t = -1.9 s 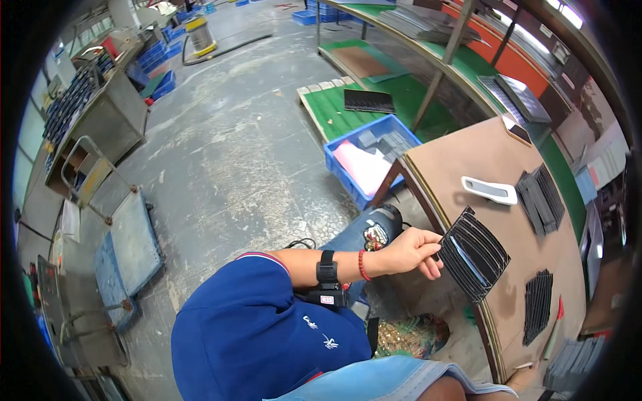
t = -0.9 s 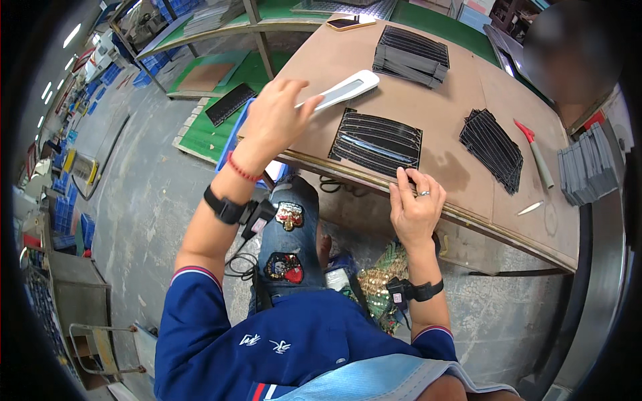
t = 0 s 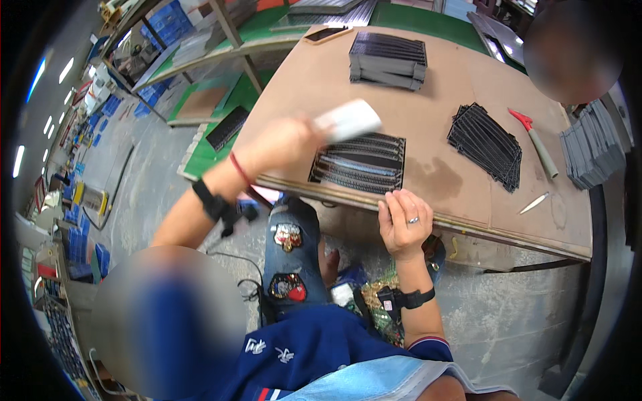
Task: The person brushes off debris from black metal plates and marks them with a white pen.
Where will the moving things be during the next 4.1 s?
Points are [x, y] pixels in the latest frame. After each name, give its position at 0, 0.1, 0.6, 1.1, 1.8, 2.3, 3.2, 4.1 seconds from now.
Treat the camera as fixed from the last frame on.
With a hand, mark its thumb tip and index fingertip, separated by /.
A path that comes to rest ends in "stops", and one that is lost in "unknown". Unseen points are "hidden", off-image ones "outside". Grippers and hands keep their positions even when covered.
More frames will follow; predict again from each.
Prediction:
black slotted metal plate: [361, 162] [367, 152] [362, 163] [364, 164] [360, 154] [353, 166] [350, 129] [348, 145]
white cleaning brush: [331, 127] [376, 177] [357, 119] [337, 167] [370, 175] [339, 104] [283, 98] [352, 170]
left hand: [320, 149]/[328, 133] [351, 192]/[373, 182] [351, 137]/[358, 128] [309, 194]/[331, 177] [344, 191]/[363, 176] [333, 124]/[340, 109] [266, 128]/[272, 114] [333, 194]/[348, 171]
right hand: [387, 203]/[392, 197] [390, 203]/[395, 199] [388, 203]/[392, 198] [390, 205]/[393, 200] [393, 201]/[396, 196] [391, 202]/[394, 197] [431, 130]/[433, 120] [366, 216]/[378, 198]

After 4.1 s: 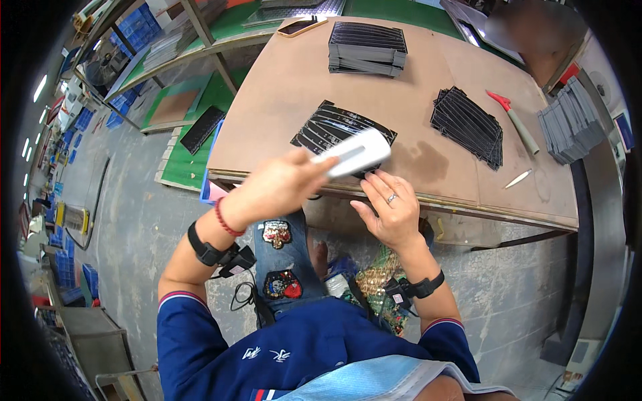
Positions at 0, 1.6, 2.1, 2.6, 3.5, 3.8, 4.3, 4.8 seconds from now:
black slotted metal plate: [339, 133] [347, 138] [348, 137] [410, 149] [465, 128] stops
black slotted metal plate: [368, 37] [368, 37] [368, 37] [368, 37] [364, 37] [337, 85] [327, 146] [344, 153]
white cleaning brush: [339, 159] [282, 107] [296, 93] [266, 100] [264, 96] [261, 96] [270, 107] [320, 142]
left hand: [323, 185]/[337, 161] [280, 130]/[286, 113] [292, 109]/[295, 98] [252, 132]/[253, 112] [253, 131]/[255, 109] [251, 132]/[252, 111] [263, 134]/[260, 112] [299, 154]/[313, 129]
right hand: [357, 204]/[367, 185] [371, 189]/[372, 183] [370, 191]/[372, 184] [462, 174]/[461, 164] [407, 67]/[406, 54] [410, 127]/[402, 112] [369, 195]/[369, 185] [368, 193]/[366, 187]

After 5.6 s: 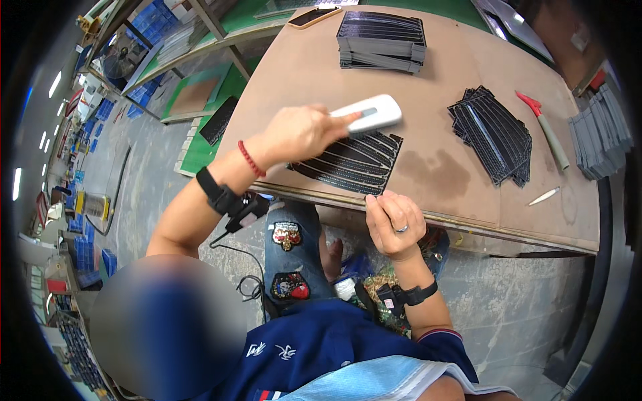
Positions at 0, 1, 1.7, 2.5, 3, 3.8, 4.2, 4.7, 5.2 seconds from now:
black slotted metal plate: [348, 158] [303, 91] [337, 158] [341, 165] [349, 162] [349, 165] [350, 164] [352, 139] [346, 147]
white cleaning brush: [351, 118] [298, 75] [335, 164] [324, 98] [337, 117] [325, 125] [347, 131] [393, 165] [369, 160]
left hand: [346, 138]/[361, 122] [300, 106]/[286, 76] [322, 194]/[324, 156] [332, 126]/[333, 101] [336, 135]/[335, 107] [322, 147]/[321, 116] [344, 148]/[345, 120] [387, 172]/[397, 141] [360, 182]/[363, 147]
right hand: [375, 206]/[373, 200] [368, 188]/[378, 175] [369, 211]/[373, 196] [370, 211]/[374, 206] [370, 209]/[374, 202] stops

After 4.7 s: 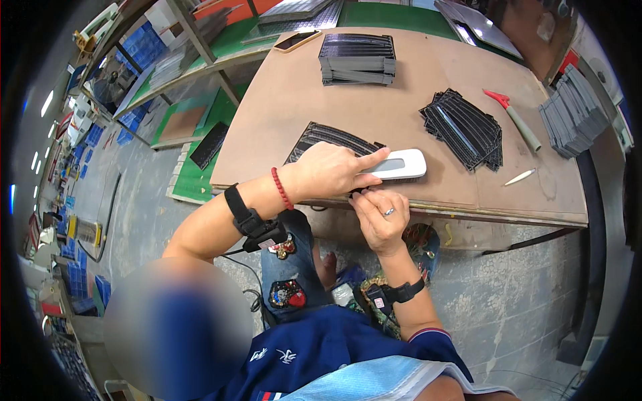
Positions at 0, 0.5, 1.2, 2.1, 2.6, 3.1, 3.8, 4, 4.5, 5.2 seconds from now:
black slotted metal plate: [336, 141] [331, 147] [341, 160] [332, 145] [333, 149] [337, 149] [335, 158] [340, 159] [333, 158] [335, 149]
white cleaning brush: [374, 166] [352, 163] [318, 147] [346, 156] [329, 176] [314, 174] [299, 125] [318, 117] [299, 117] [354, 168]
left hand: [369, 172]/[376, 144] [346, 183]/[346, 153] [313, 168]/[311, 137] [337, 170]/[339, 140] [320, 194]/[319, 157] [302, 187]/[301, 154] [299, 144]/[296, 120] [314, 132]/[309, 112] [305, 139]/[301, 115] [341, 188]/[349, 152]

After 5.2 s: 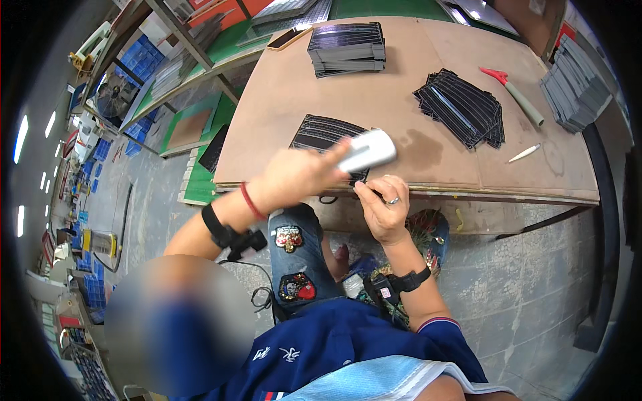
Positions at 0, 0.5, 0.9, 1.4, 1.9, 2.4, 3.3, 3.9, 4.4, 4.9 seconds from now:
black slotted metal plate: [329, 139] [335, 139] [341, 150] [334, 149] [327, 150] [327, 148] [341, 135] [314, 151] [313, 154] [319, 150]
white cleaning brush: [350, 156] [372, 161] [332, 126] [320, 149] [265, 110] [252, 110] [252, 108] [267, 121] [293, 106] [342, 141]
left hand: [339, 177]/[345, 141] [362, 173]/[368, 138] [330, 148]/[329, 118] [314, 170]/[313, 137] [265, 128]/[259, 112] [248, 129]/[245, 114] [249, 128]/[249, 116] [271, 137]/[267, 117] [304, 126]/[303, 105] [332, 151]/[335, 122]
right hand: [363, 195]/[362, 188] [364, 194]/[363, 189] [362, 195]/[360, 188] [364, 193]/[362, 187] [375, 180]/[377, 162] [364, 172]/[376, 145] [360, 156]/[378, 140] [343, 187]/[349, 168] [347, 183]/[349, 171] [352, 183]/[352, 174]

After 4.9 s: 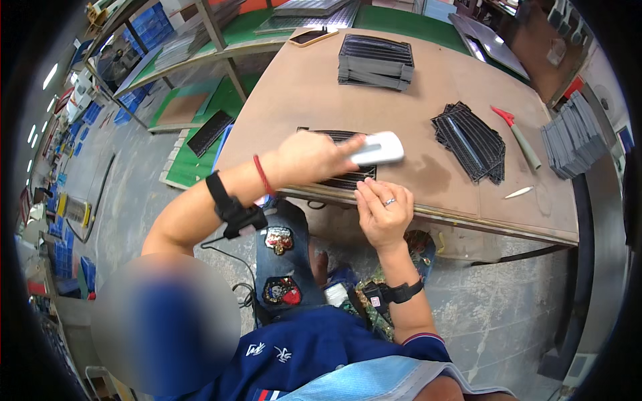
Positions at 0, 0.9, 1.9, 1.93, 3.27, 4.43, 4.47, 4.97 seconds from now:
black slotted metal plate: [336, 157] [334, 156] [339, 161] [337, 159] [335, 158] [360, 202] [361, 204] [361, 212]
white cleaning brush: [358, 152] [322, 184] [315, 132] [304, 117] [296, 121] [302, 121] stops
left hand: [347, 161]/[353, 132] [306, 198]/[313, 161] [308, 153]/[306, 131] [302, 135]/[297, 116] [298, 144]/[298, 119] [270, 206]/[271, 187] [276, 214]/[281, 200] [315, 233]/[327, 233]
right hand: [363, 196]/[365, 187] [364, 195]/[368, 188] [364, 195]/[368, 189] [364, 196]/[369, 189] [363, 197]/[367, 189] [402, 241]/[398, 231] [402, 243]/[398, 233] [397, 252]/[394, 248]

